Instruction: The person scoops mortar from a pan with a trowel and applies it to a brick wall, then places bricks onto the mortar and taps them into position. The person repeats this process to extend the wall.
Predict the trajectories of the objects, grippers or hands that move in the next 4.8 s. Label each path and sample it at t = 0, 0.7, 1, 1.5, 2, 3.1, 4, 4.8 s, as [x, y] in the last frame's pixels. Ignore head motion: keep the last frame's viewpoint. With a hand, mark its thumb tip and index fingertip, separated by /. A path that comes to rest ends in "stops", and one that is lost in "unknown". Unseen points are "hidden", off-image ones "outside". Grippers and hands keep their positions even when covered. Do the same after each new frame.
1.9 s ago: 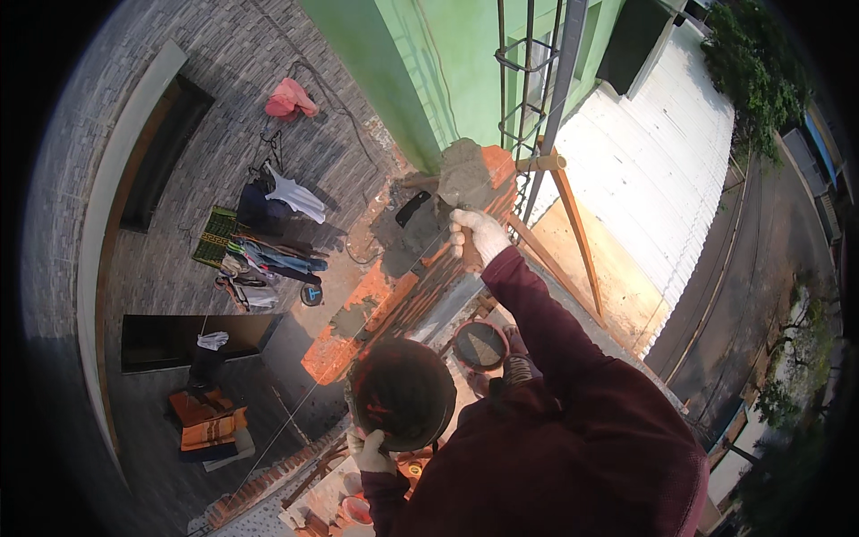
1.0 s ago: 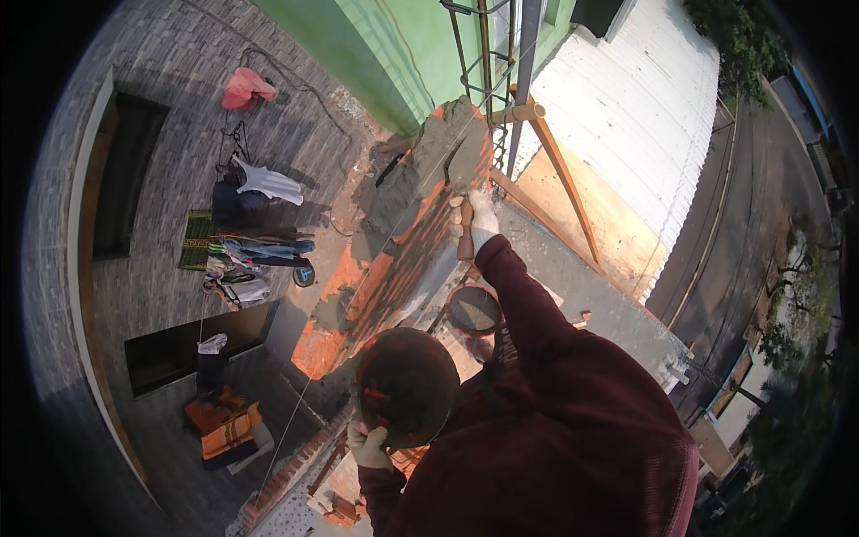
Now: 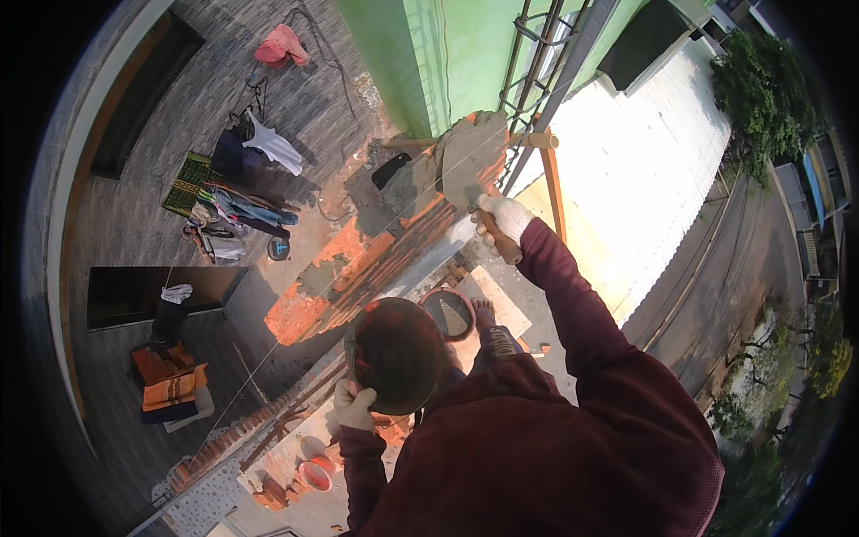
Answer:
steel trowel with wooden handle: [466, 183] [422, 217] [411, 226] [451, 302] [445, 325] [434, 328] [423, 182] [292, 409]
mortar-stained red bucket: [395, 356] [400, 371] [394, 370] [400, 346] [425, 328] [400, 333] [388, 379] [316, 429]
left hand: [370, 391]/[358, 393] [381, 399]/[368, 402] [376, 403]/[363, 404] [366, 365]/[358, 364] [384, 337]/[374, 332] [370, 364]/[367, 372] [372, 416]/[362, 420] [290, 460]/[281, 456]
right hand: [482, 191]/[477, 212] [437, 225]/[443, 244] [429, 245]/[435, 264] [511, 334]/[510, 320] [503, 331]/[494, 320] [505, 329]/[489, 328] [459, 184]/[441, 175] [333, 385]/[301, 384]

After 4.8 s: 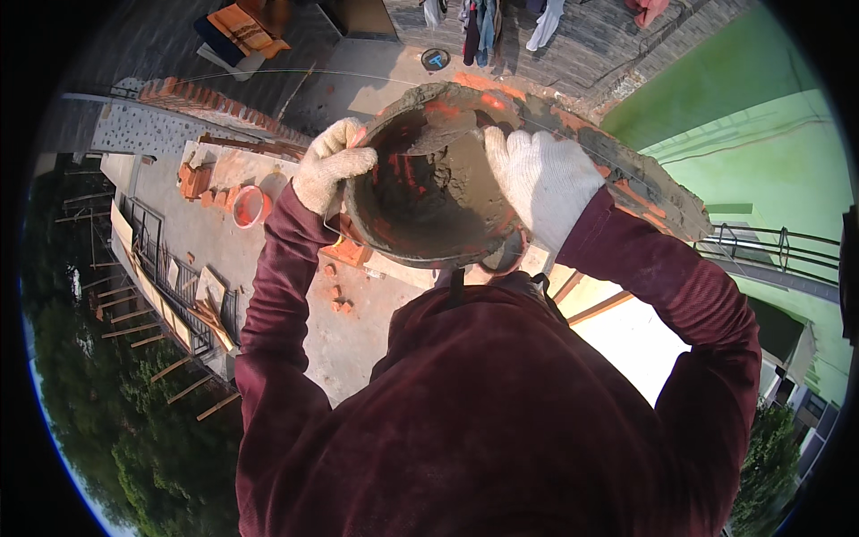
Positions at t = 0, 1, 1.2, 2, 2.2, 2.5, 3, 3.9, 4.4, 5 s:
steel trowel with wooden handle: [450, 138] [336, 148] [382, 165] [366, 99] [388, 147] [384, 136] [384, 167] [426, 74] [434, 174] [481, 192]
mortar-stained red bucket: [435, 177] [354, 157] [352, 152] [359, 142] [351, 149] [352, 150] [360, 147] [367, 139] [409, 148] [466, 163]
left hand: [361, 162]/[358, 148] [297, 143]/[289, 138] [289, 143]/[281, 138] [306, 139]/[295, 142] [286, 150]/[277, 149] [277, 152]/[269, 149] [288, 150]/[280, 141] [325, 131]/[311, 132] [365, 137]/[348, 124] [405, 174]/[392, 179]
right hand: [519, 178]/[501, 141] [412, 170]/[393, 142] [452, 174]/[424, 144] [430, 137]/[422, 120] [453, 160]/[444, 143] [455, 153]/[447, 135] [450, 174]/[441, 151] [458, 119]/[459, 97] [483, 194]/[471, 185] [526, 218]/[518, 225]

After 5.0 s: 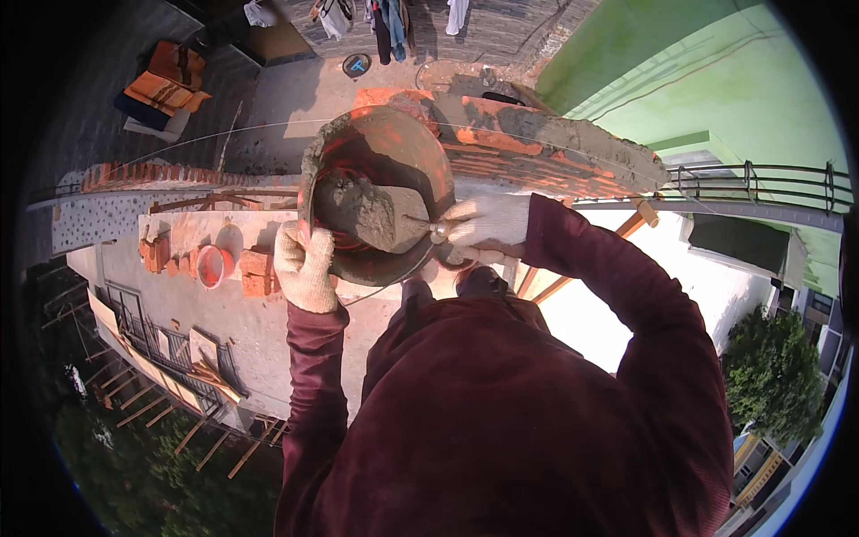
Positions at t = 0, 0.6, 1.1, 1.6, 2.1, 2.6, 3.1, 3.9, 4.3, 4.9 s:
steel trowel with wooden handle: [400, 220] [529, 117] [553, 130] [389, 185] [396, 208] [421, 251] [583, 146] [471, 225] [472, 227] [487, 248]
mortar-stained red bucket: [376, 196] [362, 221] [370, 225] [359, 207] [374, 204] [408, 211] [326, 247] [307, 335] [284, 235] [303, 228]
left hand: [318, 229]/[309, 236] [322, 249]/[315, 254] [327, 254]/[317, 254] [305, 224]/[296, 225] [339, 205]/[324, 201] [359, 221]/[345, 227] [300, 274]/[288, 270] [303, 357]/[306, 355] [285, 258]/[288, 257] [325, 248]/[326, 251]
right hand: [452, 235]/[447, 242] [566, 152]/[563, 148] [588, 152]/[584, 130] [456, 205]/[437, 181] [450, 243]/[449, 226] [480, 281]/[461, 283] [611, 199]/[601, 179] [509, 264]/[508, 257] [490, 262]/[492, 257] [490, 276]/[499, 270]

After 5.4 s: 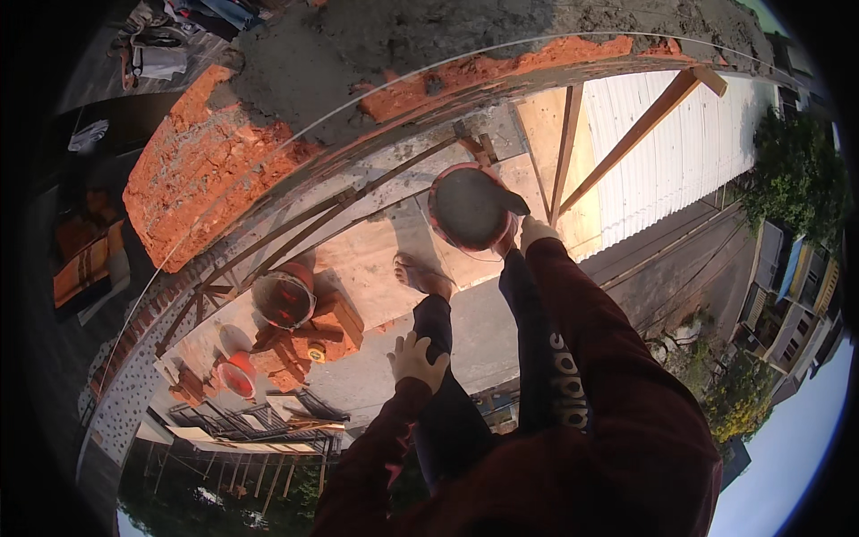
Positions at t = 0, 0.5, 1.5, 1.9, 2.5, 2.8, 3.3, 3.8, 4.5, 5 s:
steel trowel with wooden handle: [510, 203] [479, 219] [480, 228] [505, 250] outside [401, 11] outside outside [406, 133] [600, 61]
left hand: [444, 357]/[428, 343] [431, 355]/[419, 340] [416, 350]/[404, 336] [423, 344]/[410, 332] [426, 381]/[420, 373] [432, 396]/[429, 387] [398, 377]/[394, 365] [407, 391]/[406, 381] [399, 395]/[397, 386] [360, 421]/[356, 407]
right hand: [522, 234]/[528, 229] [475, 247]/[475, 244] [507, 262]/[503, 255] [552, 288]/[549, 283] [731, 122]/[726, 81] [599, 29]/outside outside/[671, 20] [703, 7]/[701, 21] [560, 201]/[569, 159] [657, 119]/[655, 101]

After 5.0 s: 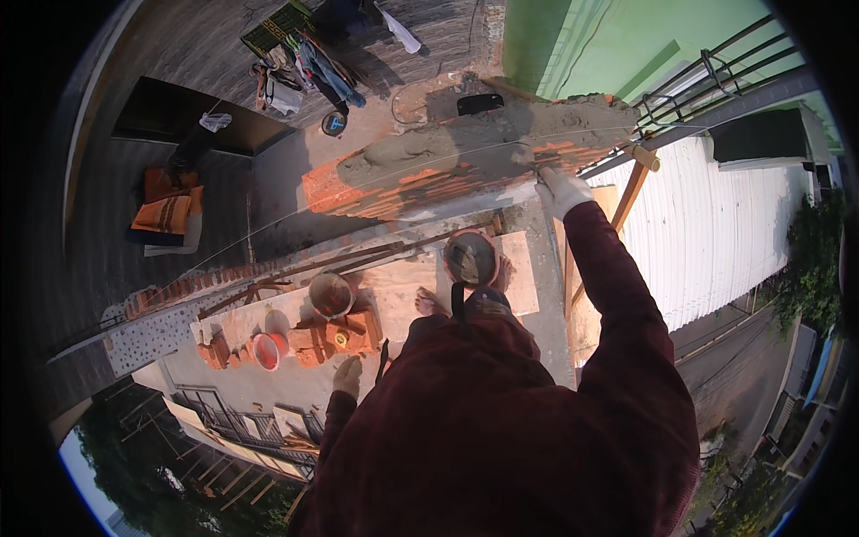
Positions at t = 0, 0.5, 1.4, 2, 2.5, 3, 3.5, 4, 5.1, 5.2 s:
steel trowel with wooden handle: [507, 160] [588, 155] [457, 185] [483, 261] [461, 269] [499, 279] [610, 132] [617, 189] [624, 155] [627, 162]
left hand: [357, 360]/[357, 356] [366, 362]/[368, 358] [403, 345]/[399, 338] [406, 356]/[399, 328] unknown
right hand: [540, 185]/[546, 177] [613, 190]/[615, 188] [447, 223]/[441, 224] [488, 282]/[488, 282] [472, 295]/[472, 292] [501, 328]/[507, 318] [592, 156]/[585, 155] [607, 222]/[607, 223] [637, 186]/[627, 200] [637, 192]/[624, 205]

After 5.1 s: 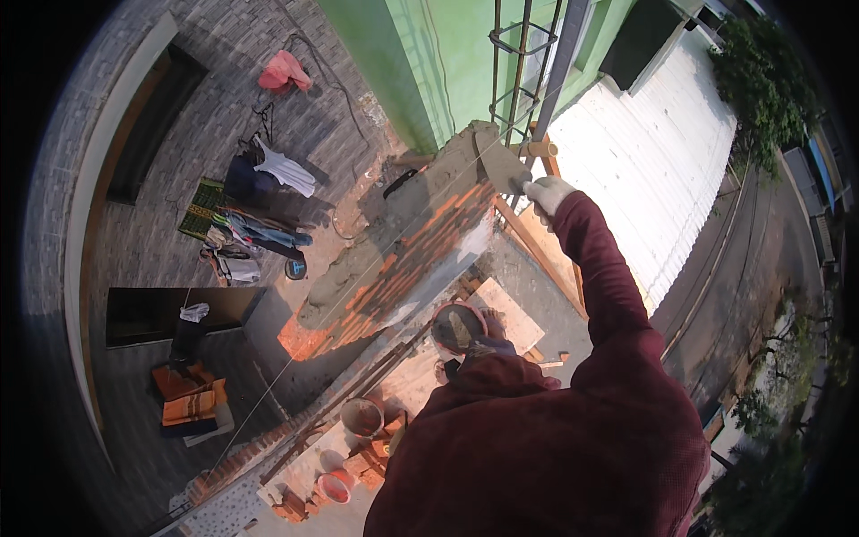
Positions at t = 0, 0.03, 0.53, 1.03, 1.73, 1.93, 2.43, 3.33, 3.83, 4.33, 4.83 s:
steel trowel with wooden handle: [505, 166] [511, 171] [487, 199] [480, 104] [373, 214] [392, 254] [458, 325] [467, 339] [420, 246] [462, 204] [429, 211]
left hand: [404, 419]/[402, 416] [404, 420]/[402, 416] [396, 419]/[393, 413] [420, 412]/[420, 407] [428, 415]/[429, 412] [446, 420]/[438, 413] [446, 429]/[431, 412] [440, 426]/[426, 409] [408, 400]/[397, 388] [413, 415]/[408, 413] [418, 405]/[414, 401]
right hand: [530, 184]/[533, 200] [533, 189]/[533, 206] [497, 229]/[486, 239] [513, 113]/[518, 106] [419, 225]/[408, 212] [454, 293]/[447, 270] [487, 340]/[490, 338] [494, 359]/[491, 354] [437, 305]/[438, 298] [486, 233]/[484, 246] [456, 209]/[457, 230]

